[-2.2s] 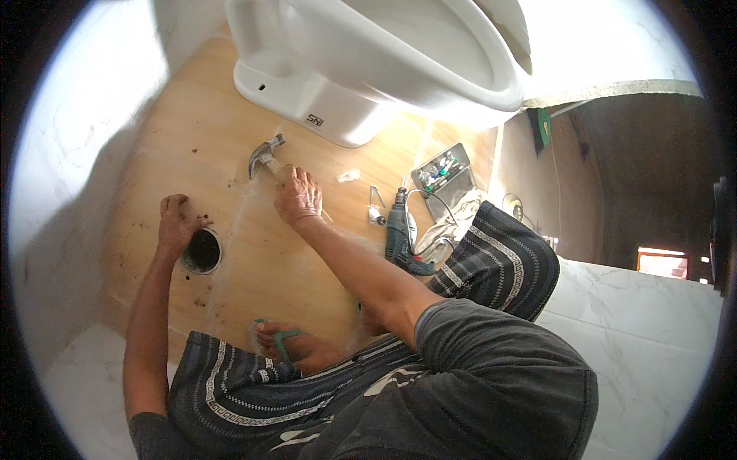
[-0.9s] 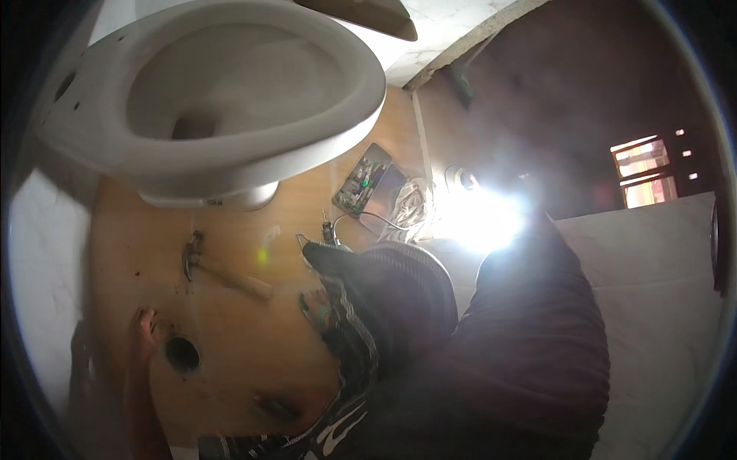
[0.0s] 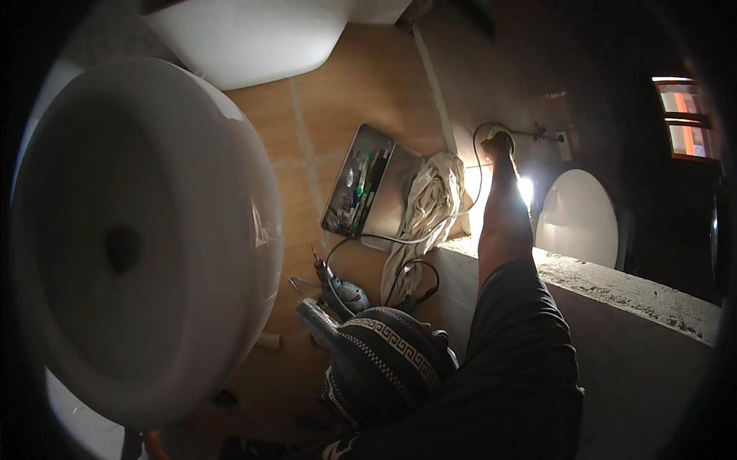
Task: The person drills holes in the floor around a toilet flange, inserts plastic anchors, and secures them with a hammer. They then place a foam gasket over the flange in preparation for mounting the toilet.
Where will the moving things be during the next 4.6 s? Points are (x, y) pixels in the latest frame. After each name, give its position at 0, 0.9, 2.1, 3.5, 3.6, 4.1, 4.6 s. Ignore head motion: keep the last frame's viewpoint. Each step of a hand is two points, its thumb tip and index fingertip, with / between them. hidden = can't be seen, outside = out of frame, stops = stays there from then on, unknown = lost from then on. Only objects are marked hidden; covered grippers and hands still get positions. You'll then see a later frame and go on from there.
black gasket ring with yellow paper covering: (493, 136) (474, 217) (230, 358) (224, 364) (219, 370) (176, 450) outside
left hand: (150, 404)/(145, 403) (227, 421)/(222, 417) (238, 379)/(227, 374) (225, 378)/(220, 372) (214, 384)/(213, 373) outside/(163, 446) outside
right hand: (489, 143)/(496, 140) (432, 232)/(433, 215) (223, 350)/(212, 345) (218, 356)/(206, 348) (214, 361)/(202, 355) (159, 444)/(159, 436) outside

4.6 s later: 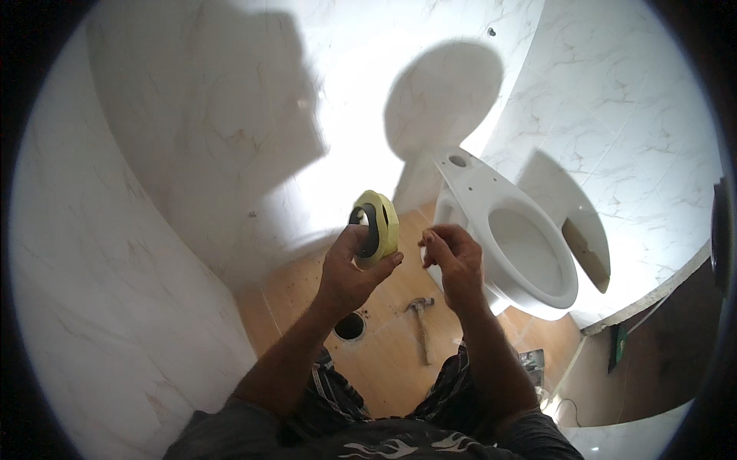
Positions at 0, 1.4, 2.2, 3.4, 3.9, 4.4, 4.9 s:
black gasket ring with yellow paper covering: (374, 229) (402, 261) (488, 260) (430, 288) (435, 301) (434, 302) (391, 248)
curled yellow paper strip: hidden (376, 268) (398, 322) hidden (394, 331) (389, 339) (374, 277)
left hand: (393, 255)/(379, 237) (394, 257)/(412, 261) (422, 313)/(399, 325) (429, 290)/(433, 290) (405, 277)/(421, 287) (413, 297)/(421, 300) (360, 245)/(373, 247)
right hand: (425, 235)/(424, 234) (403, 308)/(404, 295) (507, 243)/(497, 245) (459, 279)/(438, 276) (488, 268)/(466, 257) (479, 274)/(475, 276) (505, 254)/(499, 249)

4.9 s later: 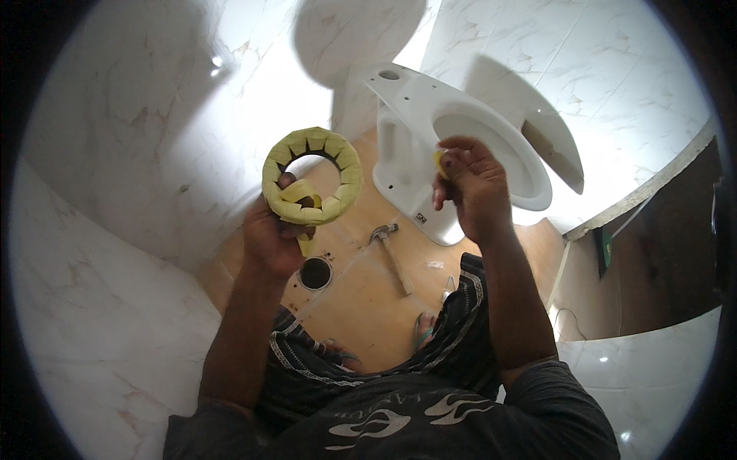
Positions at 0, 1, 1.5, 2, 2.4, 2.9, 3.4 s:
black gasket ring with yellow paper covering: (312, 176) (339, 191) (343, 187) (338, 181) (338, 178) (349, 187) (337, 172)
curled yellow paper strip: (302, 213) (328, 237) (328, 242) (324, 249) (329, 248) (322, 256) (318, 244)
left hand: (278, 182)/(290, 180) (300, 190)/(322, 190) (302, 184)/(320, 184) (299, 183)/(320, 180) (301, 183)/(319, 174) (315, 195)/(330, 178) (299, 193)/(315, 172)
right hand: (450, 153)/(442, 149) (398, 186)/(392, 194) (400, 183)/(396, 194) (388, 186)/(379, 219) (399, 184)/(399, 211) (396, 192)/(401, 213) (416, 180)/(406, 175)

